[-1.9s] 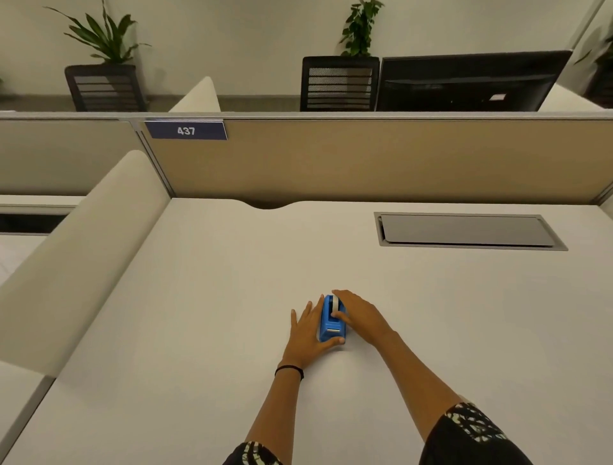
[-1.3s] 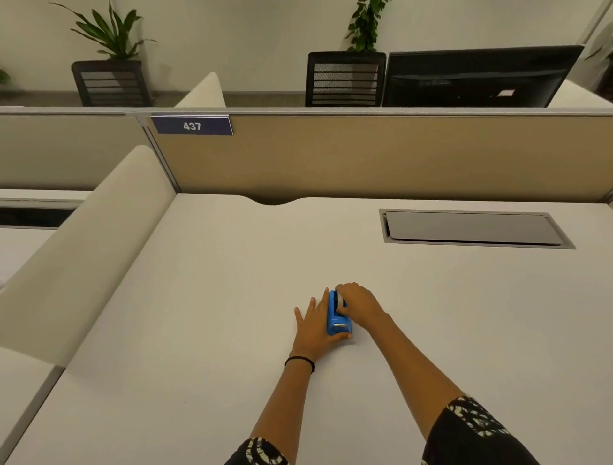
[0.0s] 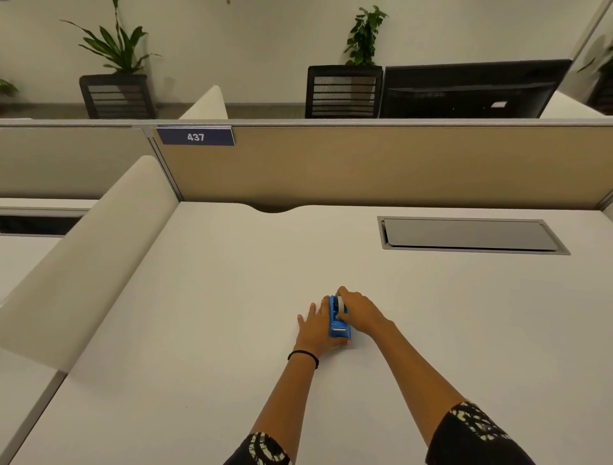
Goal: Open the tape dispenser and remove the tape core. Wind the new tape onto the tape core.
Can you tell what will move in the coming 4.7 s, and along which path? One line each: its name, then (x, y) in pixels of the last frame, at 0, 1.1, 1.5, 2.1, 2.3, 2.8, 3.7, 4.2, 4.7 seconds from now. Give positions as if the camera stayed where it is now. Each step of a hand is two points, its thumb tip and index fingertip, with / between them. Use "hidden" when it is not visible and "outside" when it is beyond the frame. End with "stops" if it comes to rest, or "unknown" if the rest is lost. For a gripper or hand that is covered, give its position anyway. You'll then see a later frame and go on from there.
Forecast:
small white tape roll: (340, 305) (359, 327) (357, 339) (355, 354) (354, 358) (355, 360) (354, 363) (362, 368) (371, 357)
black plastic tape core: (336, 306) (359, 328) (357, 340) (359, 358) (358, 362) (359, 363) (370, 351) (367, 360) (366, 351)
left hand: (351, 337)/(328, 296) (325, 326)/(320, 311) (347, 334)/(355, 332) (349, 350)/(348, 342) (347, 355)/(346, 346) (347, 354)/(344, 347) (350, 351)/(339, 342) (356, 353)/(365, 350) (360, 346)/(364, 340)
right hand: (339, 314)/(339, 301) (349, 333)/(350, 310) (350, 342)/(351, 324) (350, 362)/(352, 341) (351, 367)/(354, 344) (357, 368)/(355, 349) (370, 352)/(369, 340) (366, 359)/(365, 349) (358, 357)/(360, 341)

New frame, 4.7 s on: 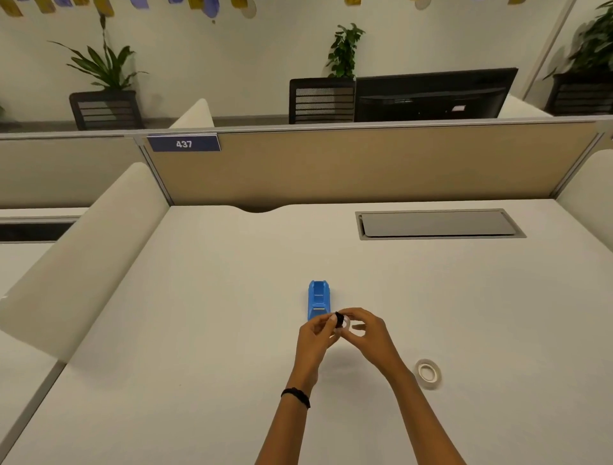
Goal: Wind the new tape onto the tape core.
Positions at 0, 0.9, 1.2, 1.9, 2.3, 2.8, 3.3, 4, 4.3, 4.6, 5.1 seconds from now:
small white tape roll: (343, 323) (383, 287) (398, 278) stops
black plastic tape core: (339, 319) (329, 321) (330, 321) (333, 323) (337, 332) (333, 343) (337, 344) (345, 344) (344, 339) (343, 332) (338, 328)
larger whitish tape roll: (428, 373) (428, 373) (428, 373) (428, 373) (428, 372) (420, 372) (378, 348) (359, 340) (358, 336) (352, 334) (344, 328)
left hand: (334, 316)/(339, 312) (324, 318)/(326, 317) (324, 319)/(326, 318) (328, 322)/(329, 317) (331, 333)/(332, 326) (328, 343)/(330, 338) (331, 342)/(335, 332) (341, 337)/(344, 331) (339, 333)/(343, 326) (337, 328)/(340, 319) (331, 322)/(336, 315)
right hand: (334, 326)/(335, 312) (379, 291)/(382, 281) (392, 282)/(395, 275) (422, 333)/(416, 327) (422, 374)/(416, 354) (415, 381)/(409, 365) (372, 348)/(372, 331) (352, 336)/(354, 323) (353, 329)/(354, 318) (348, 327)/(349, 316) (339, 325)/(339, 312)

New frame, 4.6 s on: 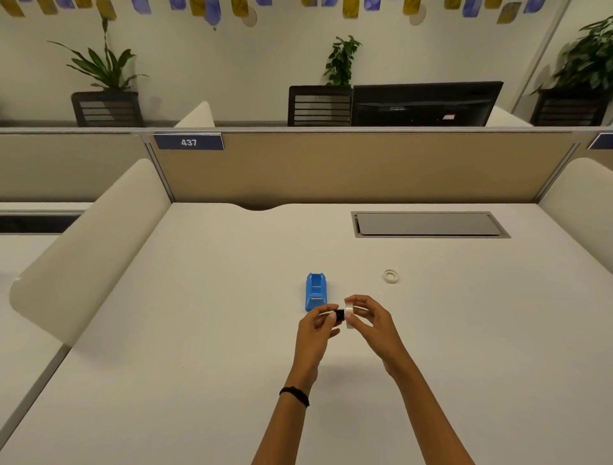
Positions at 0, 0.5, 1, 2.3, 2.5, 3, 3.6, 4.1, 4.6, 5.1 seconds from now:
black plastic tape core: (340, 314) (335, 312) (335, 305) (329, 293) (329, 292) (332, 290) (334, 296) (334, 291) (333, 296) (327, 299)
larger whitish tape roll: (349, 315) (341, 310) (335, 306) (335, 292) (337, 291) (337, 290) (331, 297) (333, 292) (330, 296) (329, 299)
left hand: (334, 311)/(337, 304) (329, 307)/(333, 300) (329, 300)/(333, 294) (324, 289)/(329, 285) (320, 287)/(328, 282) (326, 289)/(329, 281) (327, 292)/(329, 286) (327, 292)/(326, 282) (325, 292)/(327, 284) (324, 301)/(326, 293)
right hand: (345, 309)/(345, 299) (337, 307)/(337, 295) (329, 307)/(329, 293) (333, 286)/(329, 276) (335, 284)/(329, 277) (336, 286)/(334, 274) (326, 302)/(323, 281) (325, 299)/(327, 279) (320, 301)/(324, 286) (323, 301)/(325, 287)

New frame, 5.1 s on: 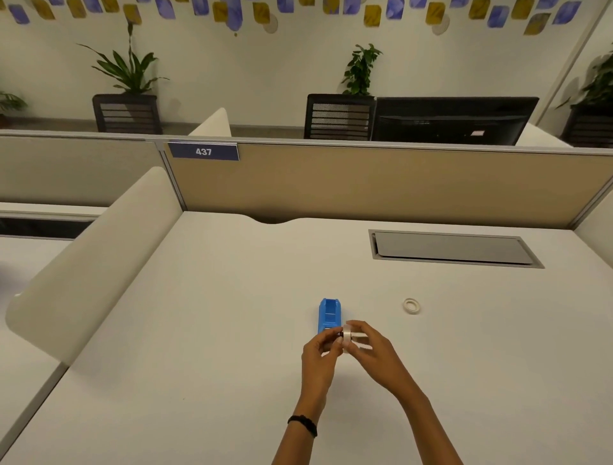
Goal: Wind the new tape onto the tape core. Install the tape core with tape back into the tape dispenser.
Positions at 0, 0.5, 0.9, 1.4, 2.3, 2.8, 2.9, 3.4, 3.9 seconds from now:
black plastic tape core: (344, 336) (341, 337) (340, 335) (340, 335) (328, 307) stops
larger whitish tape roll: (347, 337) (345, 338) (340, 335) (345, 336) (329, 306) stops
left hand: (341, 337)/(342, 327) (340, 339)/(339, 329) (335, 335)/(337, 328) (335, 332)/(338, 326) (342, 336)/(332, 299) stops
right hand: (340, 339)/(342, 322) (337, 341)/(341, 327) (334, 346)/(337, 323) (338, 341)/(342, 325) (326, 314)/(326, 297) (329, 315)/(325, 300) (329, 315)/(324, 298) (329, 314)/(327, 300) (329, 312)/(330, 298)

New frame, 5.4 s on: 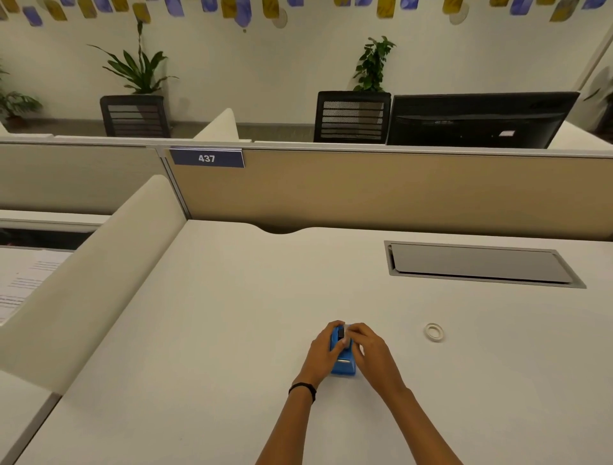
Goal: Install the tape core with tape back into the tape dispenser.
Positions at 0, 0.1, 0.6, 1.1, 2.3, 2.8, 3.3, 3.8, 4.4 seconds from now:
left hand: (349, 336)/(347, 324) (348, 336)/(347, 324) (348, 338)/(346, 325) (346, 334)/(345, 324) (347, 334)/(346, 323) (336, 332)/(343, 324) (336, 343)/(333, 324) (334, 340)/(331, 322) (335, 337)/(332, 319)
right hand: (349, 339)/(344, 333) (348, 336)/(343, 331) (347, 328)/(344, 329) (347, 339)/(344, 341) (347, 323)/(346, 328) (352, 326)/(348, 331) (346, 326)/(346, 331) (349, 327)/(349, 333) (352, 324)/(352, 334)

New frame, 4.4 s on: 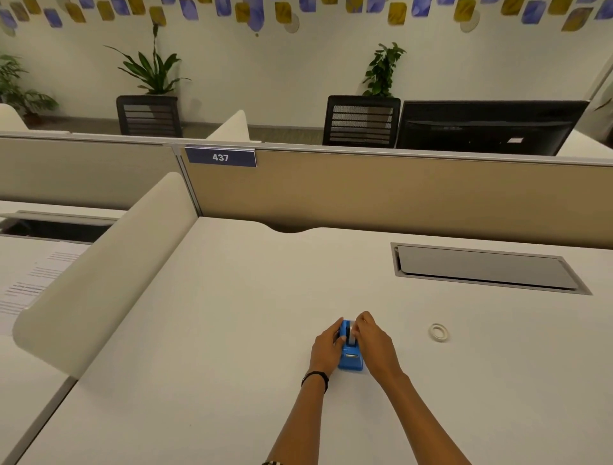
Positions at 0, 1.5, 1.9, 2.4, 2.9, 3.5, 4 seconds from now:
right hand: (359, 323)/(360, 333) (348, 346)/(356, 338) (358, 348)/(356, 340) (360, 356)/(359, 342) (355, 352)/(356, 347) (347, 361)/(351, 378) (359, 365)/(355, 366)

